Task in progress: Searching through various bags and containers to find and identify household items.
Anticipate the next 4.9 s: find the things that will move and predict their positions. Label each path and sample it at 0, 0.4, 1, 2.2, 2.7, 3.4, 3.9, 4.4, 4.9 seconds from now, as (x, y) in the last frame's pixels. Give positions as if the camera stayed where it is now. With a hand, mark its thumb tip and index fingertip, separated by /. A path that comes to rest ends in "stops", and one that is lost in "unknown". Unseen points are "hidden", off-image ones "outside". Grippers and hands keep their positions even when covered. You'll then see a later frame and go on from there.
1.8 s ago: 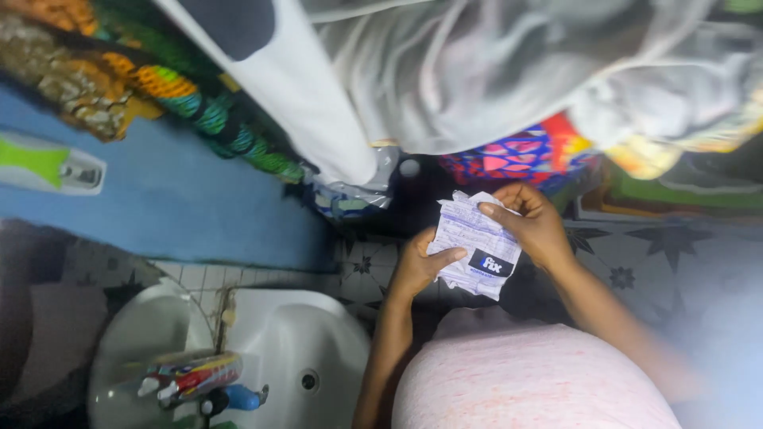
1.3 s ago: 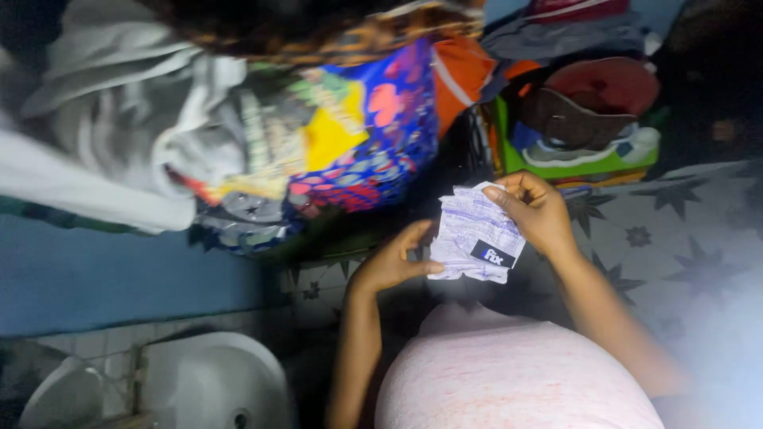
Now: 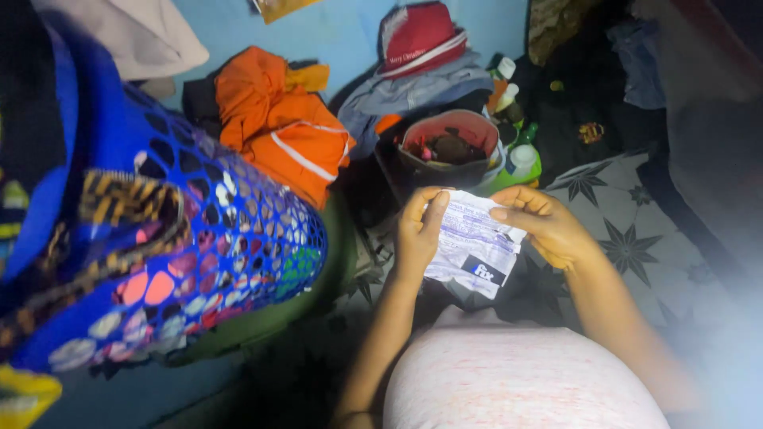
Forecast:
crumpled printed paper with 'fix' logo: (475, 242) (451, 180) (410, 149) (478, 99) (468, 111) (427, 185) (438, 167) (449, 98) (425, 31)
left hand: (445, 197)/(450, 194) (411, 138)/(412, 136) (344, 115)/(343, 107) (473, 118)/(438, 99) (474, 150)/(445, 121) (391, 191)/(397, 189) (411, 168)/(403, 163) (430, 111)/(415, 110) (427, 139)/(415, 140)
right hand: (499, 213)/(490, 207) (486, 137)/(483, 132) (425, 124)/(415, 125) (484, 68)/(462, 64) (470, 85)/(456, 74) (467, 174)/(423, 151) (447, 133)/(439, 118) (457, 71)/(455, 69) (434, 5)/(436, 1)

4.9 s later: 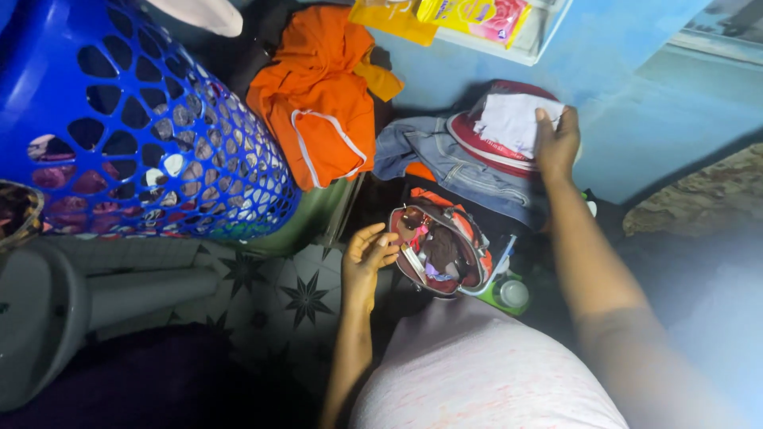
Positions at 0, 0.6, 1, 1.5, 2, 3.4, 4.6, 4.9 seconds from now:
paper slip with blue handwriting: hidden hidden hidden hidden hidden (425, 239) (370, 247) (389, 253)
left hand: (385, 240)/(383, 227) (385, 238)/(384, 227) (381, 242)/(380, 233) (364, 251)/(365, 241) (368, 249)/(370, 236) (410, 242)/(409, 224) (358, 248)/(361, 239) (376, 254)/(377, 243)
right hand: (539, 111)/(547, 108) (537, 137)/(568, 121) (436, 257)/(422, 250) (441, 279)/(449, 269) (440, 267)/(443, 265) (434, 229)/(438, 226) (386, 251)/(387, 244) (413, 236)/(413, 224)

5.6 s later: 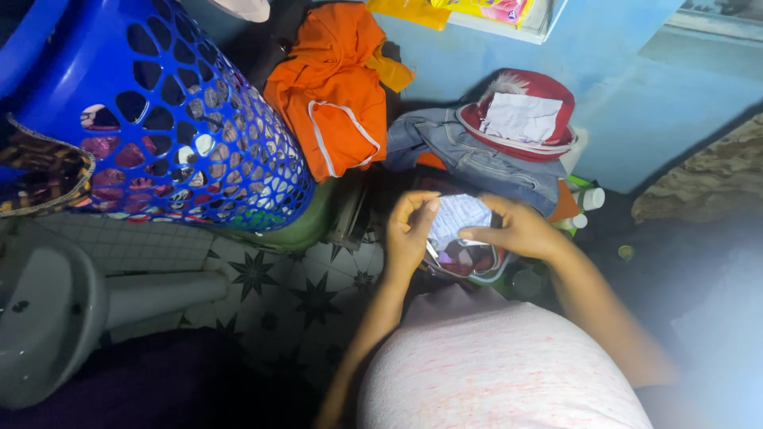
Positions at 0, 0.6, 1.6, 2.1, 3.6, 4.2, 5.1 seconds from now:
paper slip with blue handwriting: (459, 219) (480, 206) (491, 186) (516, 115) stops
small brown cloth: hidden hidden hidden (457, 231) (443, 206) (437, 212) (377, 260)
left hand: (438, 206)/(438, 200) (451, 196)/(448, 193) (469, 207)/(460, 193) (441, 214)/(432, 198) (395, 235)/(394, 222) (412, 234)/(396, 201) (343, 254)/(334, 237)
right hand: (469, 228)/(464, 211) (509, 193)/(501, 189) (521, 158)/(513, 164) (547, 94)/(552, 96) (464, 194)/(465, 198) (461, 208)/(459, 183) (413, 262)/(396, 231)

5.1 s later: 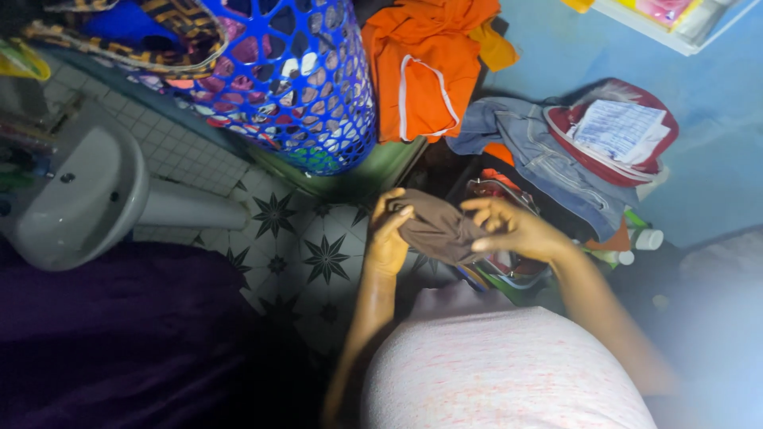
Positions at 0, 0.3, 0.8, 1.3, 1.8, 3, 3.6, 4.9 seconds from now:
small brown cloth: (439, 228) (409, 223) (423, 177) (390, 6) (388, 68) stops
yellow Chupez blister pack: hidden hidden hidden hidden hidden (470, 234) (491, 229) (493, 195)
left hand: (408, 212)/(402, 193) (369, 221)/(359, 202) (351, 212)/(349, 200) (347, 205)/(350, 194) (380, 204)/(383, 194) (447, 222)/(446, 210) (444, 221)/(443, 208) (476, 209)/(479, 202)
right hand: (477, 240)/(466, 205) (448, 234)/(450, 226) (417, 192)/(424, 182) (383, 55)/(390, 40) (456, 158)/(454, 146) (486, 237)/(474, 226) (499, 223)/(502, 214) (518, 215)/(514, 199)

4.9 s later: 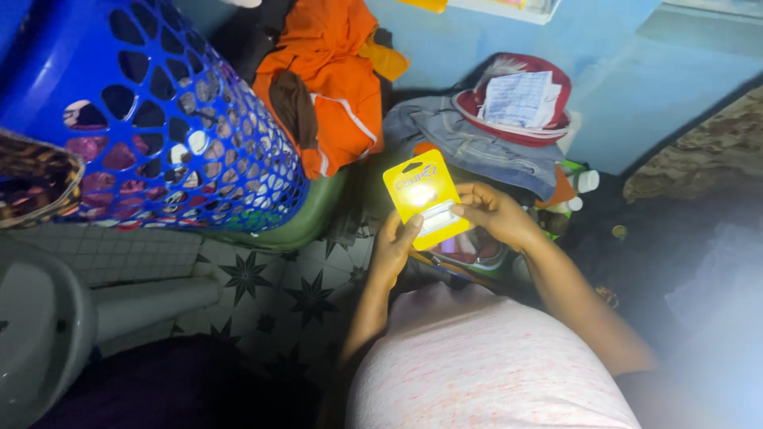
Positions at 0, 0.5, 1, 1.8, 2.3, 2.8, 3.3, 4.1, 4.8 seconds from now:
yellow Chupez blister pack: (428, 199) (522, 93) (506, 99) (513, 92) stops
gold-trimmed sunglasses: (429, 197) (429, 197) (429, 197) (429, 197) (429, 197) (422, 204) (414, 212) (359, 263) (380, 235)
left hand: (417, 218)/(419, 208) (433, 218)/(427, 201) (417, 227)/(412, 214) (409, 216)/(403, 202) (387, 236)/(382, 221) (368, 254)/(365, 239) (414, 239)/(406, 211) (360, 248)/(360, 232) (403, 230)/(401, 213)
right hand: (457, 210)/(449, 195) (551, 98)/(553, 75) (536, 89)/(526, 70) (536, 104)/(533, 103) (440, 234)/(434, 232) (430, 223)/(429, 198) (413, 226)/(412, 196) (424, 214)/(437, 201) (432, 218)/(425, 203)

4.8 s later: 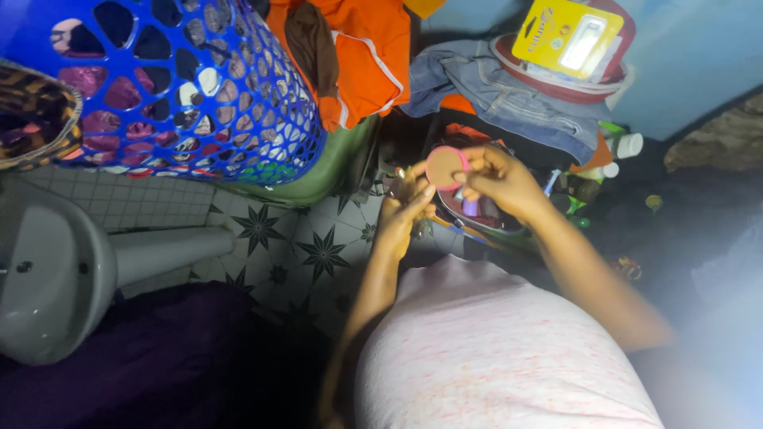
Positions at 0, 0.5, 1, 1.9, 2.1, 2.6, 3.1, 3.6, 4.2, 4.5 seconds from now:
gold-trimmed sunglasses: (403, 193) (370, 206) (358, 225) (357, 233) (360, 233) (409, 216) (390, 240) (328, 284) (312, 300) (326, 273)
pink compact base with tan powder: (446, 168) (392, 177) (378, 199) (373, 206) (377, 205) (429, 197) (411, 224) (351, 275) (336, 297) (347, 260)
round pink compact lid: hidden hidden hidden (448, 164) (459, 170) (451, 190) (426, 226) (348, 278) (336, 293) (347, 256)
left hand: (431, 190)/(429, 170) (386, 188)/(381, 182) (370, 210)/(368, 206) (365, 215)/(360, 203) (369, 214)/(362, 201) (423, 201)/(422, 197) (405, 232)/(401, 216) (331, 280)/(338, 264) (326, 299)/(324, 281) (337, 272)/(332, 256)
right hand: (464, 177)/(457, 160) (531, 140)/(523, 128) (448, 171)/(439, 159) (449, 176)/(460, 150) (450, 184)/(466, 161) (460, 213)/(446, 175) (433, 254)/(421, 201) (349, 307)/(333, 261) (340, 295)/(338, 278) (351, 256)/(353, 249)

